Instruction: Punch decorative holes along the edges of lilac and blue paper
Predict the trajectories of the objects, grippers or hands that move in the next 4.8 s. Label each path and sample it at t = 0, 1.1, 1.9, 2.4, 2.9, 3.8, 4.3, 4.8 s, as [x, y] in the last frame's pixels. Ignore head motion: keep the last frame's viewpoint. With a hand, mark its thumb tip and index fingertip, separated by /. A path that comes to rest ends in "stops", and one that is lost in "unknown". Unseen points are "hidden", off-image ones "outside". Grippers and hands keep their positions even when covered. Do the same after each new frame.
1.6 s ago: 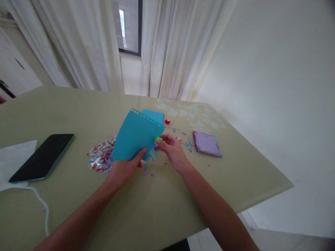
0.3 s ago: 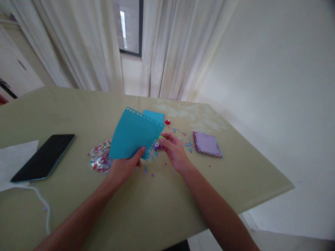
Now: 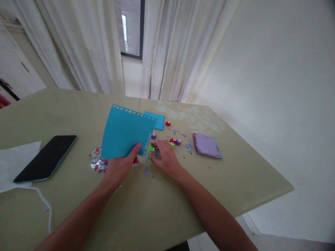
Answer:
blue paper sheet with punched edges: [127, 132] [128, 133] [140, 141] [140, 142] [142, 142] [129, 135] [110, 126] [125, 128]
purple craft punch: [153, 136] [161, 141] [165, 142] [163, 143] [163, 144] [159, 147] [157, 149] [155, 151]
red craft punch: hidden hidden hidden hidden hidden hidden [143, 136] [158, 142]
left hand: [139, 146]/[135, 161] [141, 146]/[135, 161] [147, 154]/[141, 168] [148, 154]/[141, 170] [148, 155]/[139, 171] [141, 146]/[135, 163] [125, 136]/[123, 154] [135, 141]/[130, 159]
right hand: [152, 152]/[148, 145] [157, 143]/[157, 135] [159, 145]/[165, 139] [161, 142]/[162, 142] [160, 141]/[164, 148] [157, 151]/[155, 143] [148, 142]/[144, 133] [151, 143]/[157, 137]

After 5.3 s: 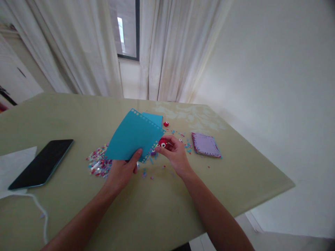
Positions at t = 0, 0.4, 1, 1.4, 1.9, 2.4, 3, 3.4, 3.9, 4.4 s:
blue paper sheet with punched edges: [135, 137] [132, 135] [133, 136] [135, 137] [140, 140] [141, 141] [142, 141] [143, 143] [136, 137] [100, 125]
red craft punch: [163, 143] [162, 143] [162, 144] [160, 145] [161, 144] [161, 145] [161, 145] [161, 145] [161, 144] [160, 154]
left hand: [141, 151]/[133, 169] [141, 150]/[132, 170] [141, 150]/[133, 169] [142, 151]/[134, 169] [144, 154]/[133, 171] [144, 154]/[134, 171] [145, 155]/[134, 170] [145, 155]/[134, 171] [142, 151]/[133, 169] [117, 137]/[116, 155]
right hand: [154, 148]/[160, 140] [154, 148]/[160, 140] [153, 149]/[159, 141] [151, 151]/[156, 146] [158, 144]/[161, 147] [159, 142]/[163, 149] [159, 141]/[163, 150] [159, 141]/[164, 150] [161, 140]/[163, 143] [159, 158]/[157, 154]

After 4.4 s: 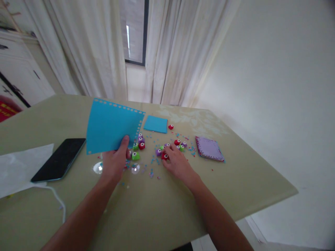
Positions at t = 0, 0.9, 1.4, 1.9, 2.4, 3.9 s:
blue paper sheet with punched edges: [114, 126] [137, 133] [143, 140] [144, 142] [146, 143] [147, 142]
red craft punch: [142, 146] [168, 144] [173, 142] stops
left hand: [128, 138]/[127, 154] [144, 145]/[138, 162] [150, 152]/[141, 168] [147, 152]/[143, 158] [146, 153]/[141, 161] [150, 154]/[141, 169]
right hand: [164, 160]/[162, 155] [161, 147]/[166, 138] [164, 146]/[170, 139] [166, 144]/[170, 138] [168, 142]/[169, 141] [169, 140]/[169, 141]

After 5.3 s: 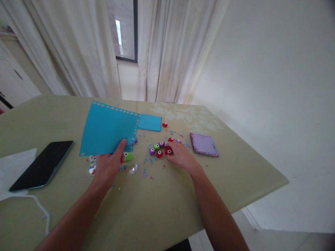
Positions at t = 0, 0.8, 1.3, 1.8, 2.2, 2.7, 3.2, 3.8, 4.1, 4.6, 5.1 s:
blue paper sheet with punched edges: [109, 130] [105, 131] [120, 133] [124, 135] [129, 136] [129, 136] [135, 140] [138, 141] [139, 141] [139, 141] [130, 135]
purple craft punch: [135, 141] [148, 142] [157, 143] [163, 137] [162, 138] [161, 140] [163, 139] [163, 141] [163, 141] [162, 142] [168, 145]
left hand: [126, 141]/[122, 159] [122, 138]/[120, 157] [134, 145]/[128, 161] [135, 147]/[131, 153] [137, 149]/[134, 148] [137, 148]/[135, 146] [138, 150]/[135, 152] [139, 152]/[133, 163] [141, 152]/[136, 160] [140, 152]/[136, 160] [137, 148]/[134, 155]
right hand: [169, 155]/[165, 148] [138, 146]/[134, 140] [148, 146]/[155, 143] [160, 138]/[161, 133] [157, 142]/[158, 137] [156, 144]/[159, 138] [161, 139]/[160, 141] [164, 137]/[162, 141] [163, 138]/[162, 142] [162, 139]/[161, 142] [163, 145]/[164, 146]

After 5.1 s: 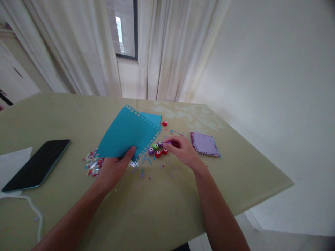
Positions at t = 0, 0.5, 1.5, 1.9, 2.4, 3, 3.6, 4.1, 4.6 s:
blue paper sheet with punched edges: [127, 134] [121, 130] [142, 138] [112, 123] [123, 126] [128, 128] [134, 131] [135, 132] [136, 133]
purple craft punch: [151, 151] [151, 151] [151, 151] [151, 151] [151, 148] [150, 149] [148, 152] [146, 155] [145, 155]
purple craft punch: [167, 144] [175, 153] stops
left hand: [135, 148]/[132, 155] [130, 143]/[127, 156] [134, 146]/[130, 149] [125, 139]/[122, 144] [137, 145]/[136, 148] [140, 149]/[139, 155] [142, 151]/[141, 156] stops
right hand: [162, 145]/[163, 146] [177, 155]/[173, 151] [159, 138]/[160, 146] [151, 154]/[148, 152] [147, 152]/[148, 142] [144, 155]/[150, 146] [145, 151]/[149, 157] [142, 155]/[146, 158] [142, 153]/[146, 159]

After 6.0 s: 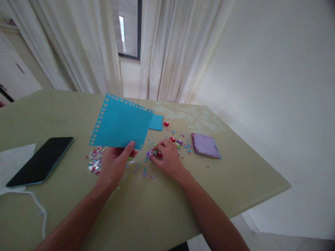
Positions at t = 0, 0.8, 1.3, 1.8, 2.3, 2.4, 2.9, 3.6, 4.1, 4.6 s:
blue paper sheet with punched edges: [122, 123] [96, 118] [101, 119] [118, 122] [126, 124] [129, 125] [133, 130] stops
green craft punch: hidden [127, 155] [126, 155] [146, 145] [146, 146] [147, 147] [147, 150] [146, 150] [145, 151] [144, 152]
left hand: [136, 143]/[134, 151] [117, 134]/[116, 136] [121, 135]/[122, 142] [135, 141]/[134, 145] [140, 145]/[137, 151] [140, 146]/[138, 153] [145, 150]/[142, 156] [146, 151]/[143, 156] [145, 149]/[144, 150] [146, 148]/[143, 151]
right hand: [150, 154]/[152, 151] [151, 151]/[153, 148] [131, 158]/[128, 148] [141, 151]/[147, 141] [142, 152]/[147, 139] [142, 151]/[146, 141] [145, 147]/[149, 152] [144, 147]/[151, 153] [143, 147]/[150, 155] [142, 147]/[148, 155]

